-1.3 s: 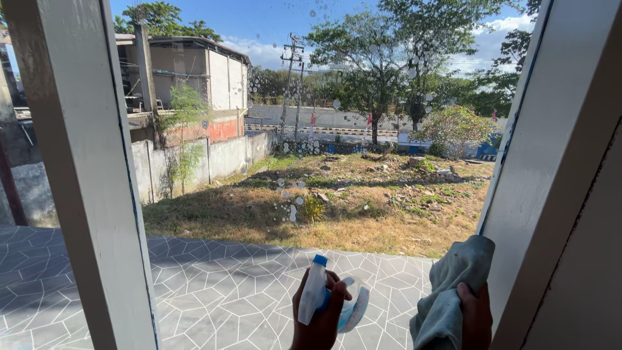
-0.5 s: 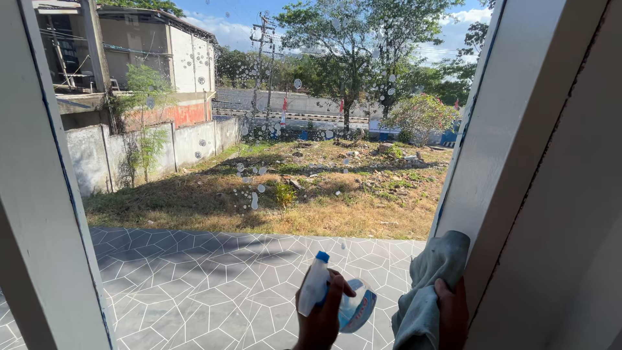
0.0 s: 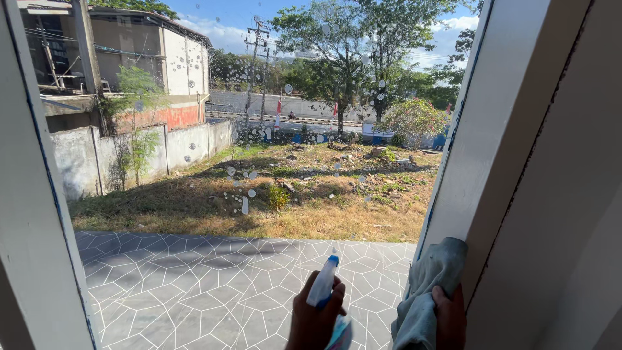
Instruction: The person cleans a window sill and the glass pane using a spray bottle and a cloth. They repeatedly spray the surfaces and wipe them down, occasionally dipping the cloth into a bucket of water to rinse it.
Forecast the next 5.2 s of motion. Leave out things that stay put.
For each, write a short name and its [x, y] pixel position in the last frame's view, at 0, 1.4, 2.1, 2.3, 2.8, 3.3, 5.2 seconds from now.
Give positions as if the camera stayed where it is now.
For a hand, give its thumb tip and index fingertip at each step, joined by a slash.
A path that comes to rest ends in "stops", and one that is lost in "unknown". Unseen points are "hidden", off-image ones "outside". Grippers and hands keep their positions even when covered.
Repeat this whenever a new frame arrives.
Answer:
blue spray bottle with white trigger head: [328, 303] [268, 290] [292, 271] [289, 271] [297, 297] [287, 300] [153, 309]
gray-green cleaning cloth: [428, 294] outside outside outside outside outside [423, 258]
left hand: [342, 287]/[338, 283] [294, 250]/[275, 229] [309, 251]/[271, 218] [298, 238]/[275, 220] [269, 248]/[305, 219] [301, 290]/[290, 251] [124, 300]/[150, 296]
right hand: [437, 288]/[446, 270] [321, 320]/[322, 299] [288, 347]/[306, 322] [293, 344]/[309, 314] [357, 334]/[324, 336] [346, 294]/[327, 297] [400, 261]/[413, 244]

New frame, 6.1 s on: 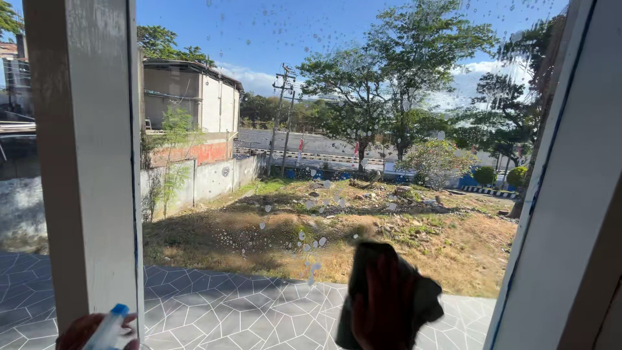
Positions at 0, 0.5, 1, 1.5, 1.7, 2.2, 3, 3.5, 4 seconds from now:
blue spray bottle with white trigger head: [109, 332] [118, 345] [110, 331] [108, 297] [106, 297] [112, 301] [104, 309] [83, 318] [73, 319]
gray-green cleaning cloth: [387, 295] [440, 224] [426, 305] [352, 232] [360, 306] [320, 233] [260, 277] [313, 300] [223, 209]
left hand: [135, 332]/[116, 304] [132, 326]/[105, 291] [122, 301]/[64, 261] [123, 260]/[62, 213] [121, 258]/[61, 213] [122, 261]/[63, 216] [118, 263]/[88, 219] [106, 269]/[79, 222] [98, 275]/[68, 225]
right hand: [361, 294]/[383, 261] [410, 219]/[441, 185] [383, 305]/[410, 271] [308, 241]/[325, 202] [312, 328]/[323, 284] [301, 264]/[278, 237] [259, 293]/[229, 272] [293, 307]/[276, 277] [202, 232]/[188, 211]

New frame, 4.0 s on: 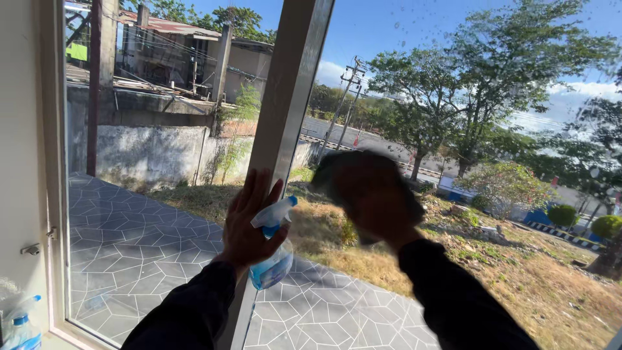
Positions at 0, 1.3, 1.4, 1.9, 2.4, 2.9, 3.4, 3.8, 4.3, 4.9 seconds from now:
blue spray bottle with white trigger head: [272, 248] [275, 229] [280, 212] [292, 193] [289, 212] [287, 210] [288, 209] [292, 212] [294, 212] [297, 216]
gray-green cleaning cloth: [367, 192] [497, 196] [471, 220] [402, 161] [546, 244] [380, 215] [516, 199] [392, 225] [550, 227] [495, 166]
left hand: [285, 221]/[279, 180] [290, 199]/[276, 149] [297, 180]/[286, 130] [310, 165]/[306, 122] [306, 182]/[302, 141] [305, 181]/[298, 143] [302, 180]/[293, 141] [305, 179]/[294, 141] [308, 180]/[294, 137] [309, 182]/[293, 139]
right hand: [346, 207]/[339, 187] [451, 196]/[486, 163] [429, 220]/[455, 189] [386, 164]/[376, 146] [507, 231]/[551, 209] [354, 224]/[354, 197] [478, 195]/[507, 167] [367, 232]/[370, 205] [509, 217]/[546, 194] [464, 172]/[476, 141]

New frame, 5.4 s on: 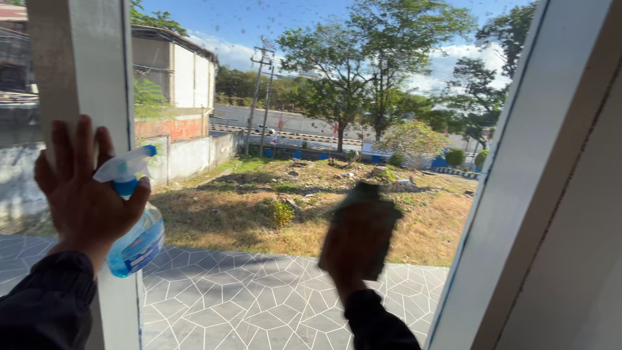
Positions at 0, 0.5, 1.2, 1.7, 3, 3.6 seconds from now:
blue spray bottle with white trigger head: [134, 220] [137, 219] [134, 220] [136, 207] [117, 209] [112, 203]
gray-green cleaning cloth: [361, 231] [442, 122] [451, 211] [364, 75] [377, 146] [317, 48]
left hand: [141, 179]/[102, 131] [143, 177]/[104, 131] [141, 180]/[101, 133] [137, 174]/[102, 133] [122, 171]/[103, 128] [122, 163]/[101, 124]
right hand: [334, 220]/[353, 197] [410, 127]/[432, 95] [423, 205]/[454, 184] [331, 82]/[345, 45] [350, 152]/[354, 116] [274, 52]/[297, 6]

